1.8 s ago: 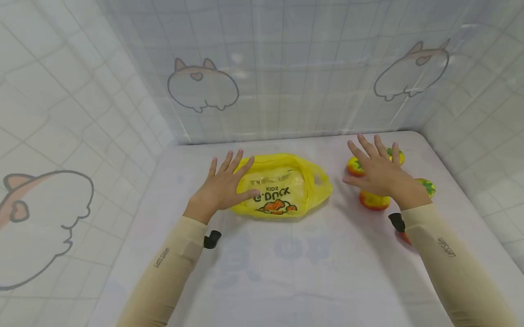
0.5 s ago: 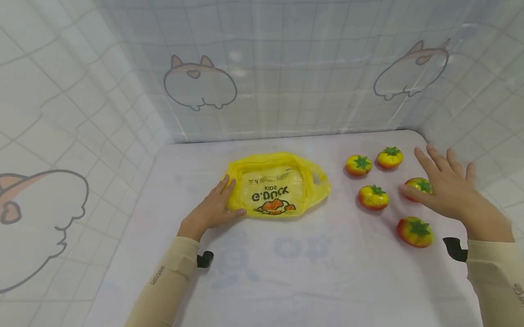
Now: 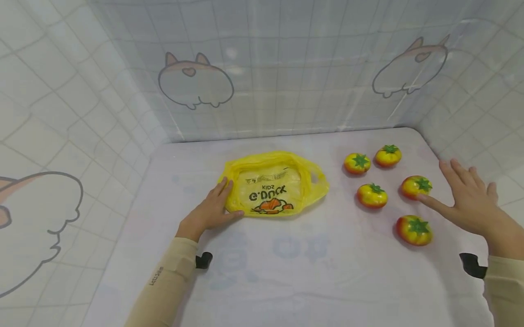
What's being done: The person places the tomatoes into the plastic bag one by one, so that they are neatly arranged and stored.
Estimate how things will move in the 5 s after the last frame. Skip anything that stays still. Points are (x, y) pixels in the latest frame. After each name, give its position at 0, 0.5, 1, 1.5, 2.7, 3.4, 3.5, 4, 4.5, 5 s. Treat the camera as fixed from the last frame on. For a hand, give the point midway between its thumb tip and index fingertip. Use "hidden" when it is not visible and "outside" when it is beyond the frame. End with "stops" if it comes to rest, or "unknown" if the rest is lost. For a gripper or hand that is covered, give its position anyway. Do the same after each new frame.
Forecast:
yellow-red tomato: (416, 188) (416, 188) (416, 188) (416, 188) (416, 185) (417, 175) (416, 173) (401, 161) (376, 156) (348, 155)
right hand: (429, 179) (431, 193) (421, 187) (416, 187) (414, 185) (414, 174) (413, 172) (397, 161) (369, 155) (341, 154)

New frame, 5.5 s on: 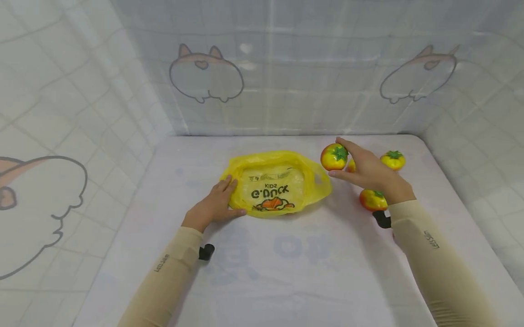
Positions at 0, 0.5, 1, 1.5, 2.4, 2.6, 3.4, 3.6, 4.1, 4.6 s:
yellow-red tomato: (334, 157) (321, 160) (304, 163) (291, 160) (269, 166) (266, 166) (256, 173) stops
right hand: (327, 156) (315, 159) (297, 161) (284, 160) (262, 165) (259, 166) (248, 171) stops

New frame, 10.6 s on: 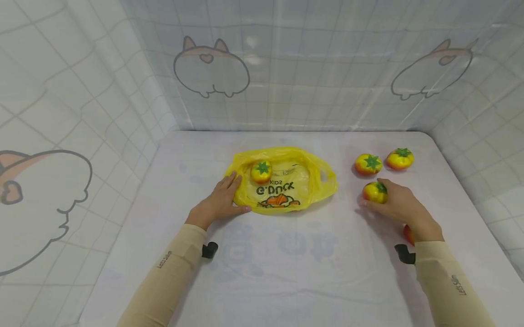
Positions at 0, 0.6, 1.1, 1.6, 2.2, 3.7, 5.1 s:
yellow-red tomato: (376, 193) (364, 181) (349, 174) (339, 171) (325, 166) (291, 165) (285, 168)
right hand: (365, 193) (353, 179) (337, 172) (328, 169) (314, 164) (279, 162) (273, 165)

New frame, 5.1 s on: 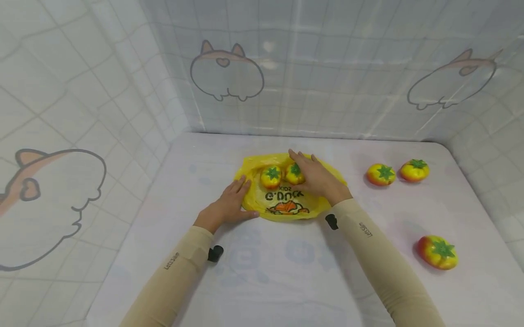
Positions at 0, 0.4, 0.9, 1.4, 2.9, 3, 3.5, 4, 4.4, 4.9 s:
right hand: (283, 170) (281, 172) (279, 174) (279, 175) (306, 171) (308, 171) (325, 167) (347, 158) (360, 151) (370, 149)

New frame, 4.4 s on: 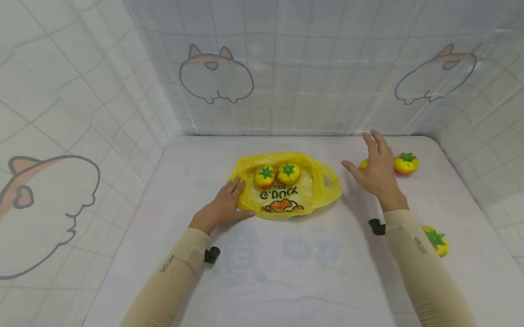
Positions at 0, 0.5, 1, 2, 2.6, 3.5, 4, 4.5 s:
right hand: (349, 148) (359, 145) (368, 147) (367, 154) (363, 159) (364, 164) (362, 161) (359, 155)

